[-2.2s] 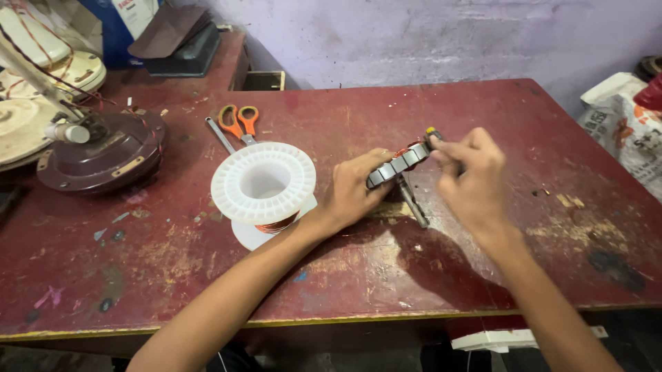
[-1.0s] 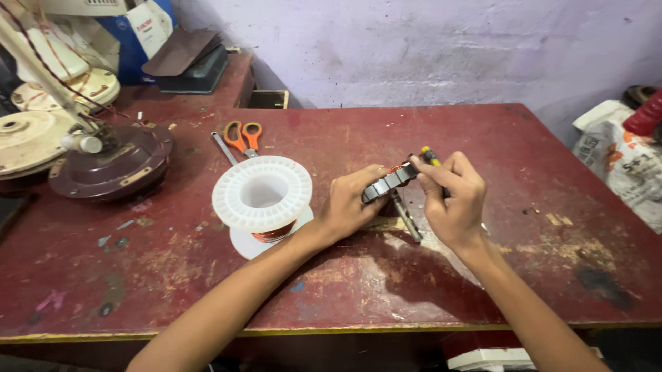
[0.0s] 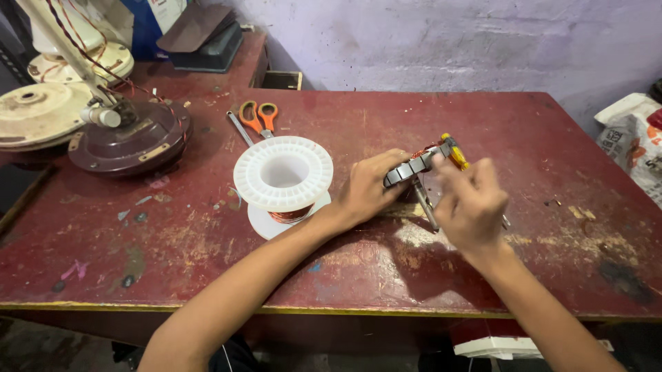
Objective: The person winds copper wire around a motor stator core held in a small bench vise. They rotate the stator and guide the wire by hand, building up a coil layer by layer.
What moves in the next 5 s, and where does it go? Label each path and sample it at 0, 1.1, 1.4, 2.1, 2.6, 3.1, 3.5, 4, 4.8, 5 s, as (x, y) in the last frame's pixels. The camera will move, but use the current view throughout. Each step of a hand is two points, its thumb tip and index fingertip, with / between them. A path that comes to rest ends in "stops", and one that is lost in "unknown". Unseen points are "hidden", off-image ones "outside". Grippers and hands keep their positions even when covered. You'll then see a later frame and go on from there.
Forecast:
folded black sandpaper strip: (434, 158) (424, 155) (434, 173) (441, 167) (447, 163) (461, 176) (433, 196) (443, 182) (423, 176) (414, 160)
left hand: (407, 183)/(413, 156) (402, 185)/(411, 155) (403, 184)/(409, 154) (404, 187)/(410, 156) (401, 199)/(392, 169) (415, 192)/(422, 143) stops
right hand: (446, 176)/(438, 161) (440, 174)/(429, 156) (446, 185)/(434, 166) (438, 184)/(420, 163) (454, 172)/(450, 155) (443, 165)/(439, 152) (428, 183)/(416, 171) (437, 174)/(428, 161) (437, 188)/(421, 164) (434, 180)/(421, 162)

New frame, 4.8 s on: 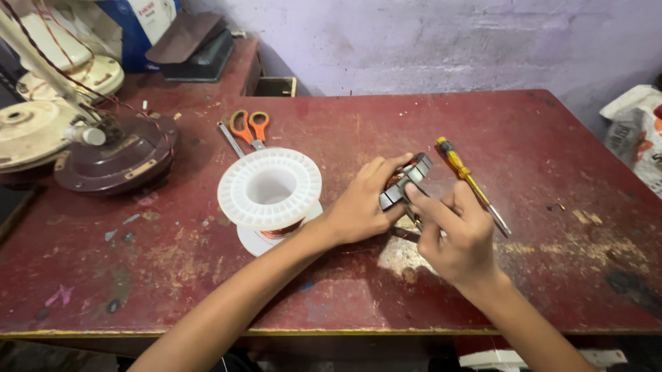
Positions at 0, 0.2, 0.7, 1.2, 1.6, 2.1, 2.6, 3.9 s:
folded black sandpaper strip: (411, 190) (400, 174) (417, 187) (417, 173) (442, 181) (453, 177) (423, 179) (432, 173)
left hand: (404, 205)/(410, 154) (403, 203)/(410, 154) (402, 203)/(408, 156) (403, 205)/(408, 159) (403, 204)/(408, 155) (403, 204)/(410, 157) (403, 203)/(409, 156) (382, 210)/(382, 185)
right hand: (426, 202)/(407, 178) (423, 194)/(407, 177) (431, 192)/(417, 172) (423, 183)/(417, 169) (427, 175)/(422, 160) (436, 176)/(432, 161) (428, 187)/(425, 172) (431, 182)/(430, 166)

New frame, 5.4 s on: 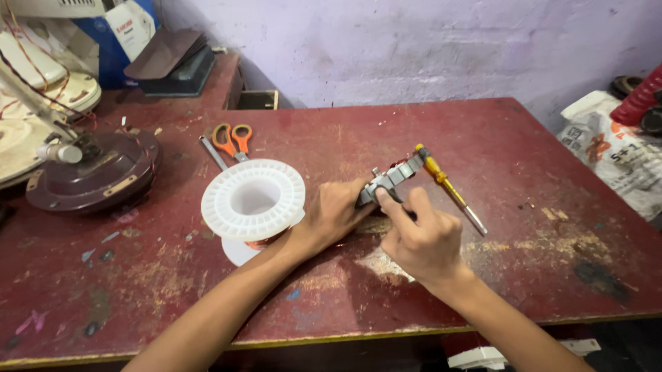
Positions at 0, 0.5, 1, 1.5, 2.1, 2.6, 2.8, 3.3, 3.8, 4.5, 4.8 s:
motor stator with shaft: (393, 177) (393, 180) (381, 185) (384, 181) stops
folded black sandpaper strip: (397, 202) (383, 183) (391, 170) (407, 165) (427, 187) (427, 183) (430, 183) (441, 192) (433, 177) (442, 180) (439, 185)
right hand: (406, 210)/(379, 186) (399, 204)/(380, 181) (399, 190)/(385, 173) (411, 176)/(400, 162) (413, 175)/(407, 163) (413, 177)/(409, 159) (415, 179)/(410, 160) (423, 186)/(418, 170) (421, 175)/(414, 161) (431, 178)/(427, 166) (426, 179)/(422, 162)

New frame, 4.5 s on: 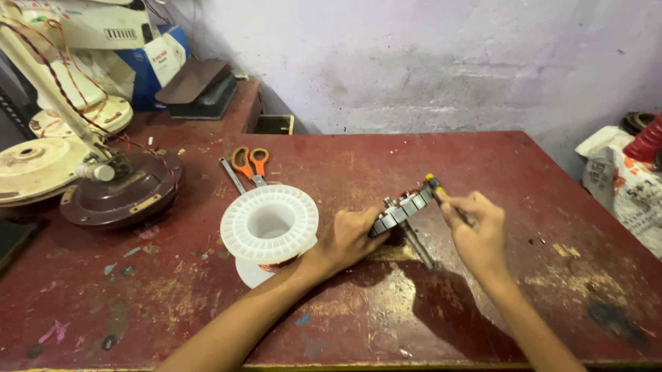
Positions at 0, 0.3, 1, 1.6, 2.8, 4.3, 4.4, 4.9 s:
folded black sandpaper strip: (456, 210) (453, 216) (437, 215) (407, 208) (392, 207) (396, 220) (392, 212) (410, 218)
right hand: (445, 207)/(441, 196) (440, 209)/(437, 192) (427, 213)/(421, 195) (415, 229)/(403, 211) (407, 234)/(393, 211) (409, 240)/(389, 209) (405, 234)/(383, 210) (412, 240)/(400, 212)

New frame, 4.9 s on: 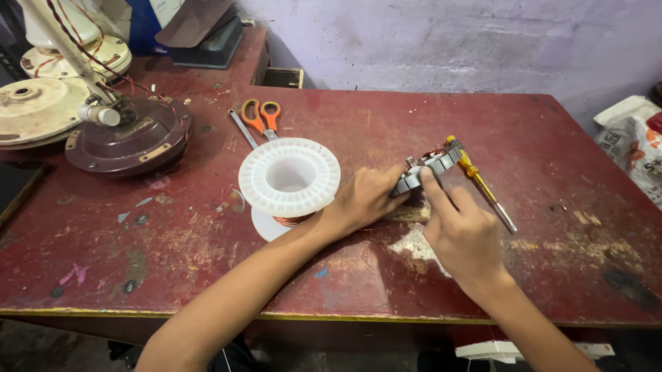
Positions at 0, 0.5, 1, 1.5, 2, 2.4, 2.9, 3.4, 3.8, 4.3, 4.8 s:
folded black sandpaper strip: (434, 177) (448, 181) (461, 186) (464, 179) (470, 169) (469, 162) (480, 188) (439, 195) (469, 179) (468, 167) (454, 123)
right hand: (434, 199)/(424, 170) (444, 184)/(423, 160) (451, 184)/(444, 161) (455, 177)/(447, 155) (456, 169)/(453, 149) (458, 163)/(453, 142) (467, 179)/(461, 167) (438, 189)/(429, 165) (456, 175)/(452, 153) (455, 166)/(448, 150) (444, 141)/(427, 136)

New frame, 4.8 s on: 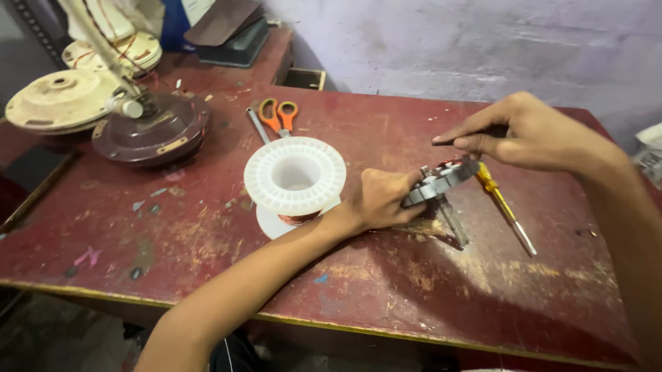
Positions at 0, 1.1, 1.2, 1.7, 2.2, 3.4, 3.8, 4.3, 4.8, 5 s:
motor stator with shaft: (441, 182) (428, 190) (429, 190) (425, 190) (412, 200) (445, 177) (447, 175) (448, 176) (440, 182) (437, 187)
folded black sandpaper strip: (478, 133) (455, 178) (458, 178) (443, 180) hidden (480, 141) (498, 137) (499, 142) (489, 146) (453, 159)
left hand: (421, 206)/(412, 186) (425, 205)/(415, 184) (424, 206)/(416, 184) (421, 204)/(413, 183) (427, 200)/(420, 187) (422, 198)/(430, 168) (422, 200)/(431, 171) (422, 202)/(431, 171) (421, 204)/(425, 168) (424, 202)/(430, 170)
right hand: (465, 151)/(447, 145) (464, 194)/(454, 184) (463, 191)/(451, 183) (461, 171)/(448, 170) (424, 186)/(422, 186) (450, 184)/(460, 126) (618, 88)/(474, 108) (623, 104)/(495, 130) (473, 142)/(468, 141) (472, 171)/(459, 167)

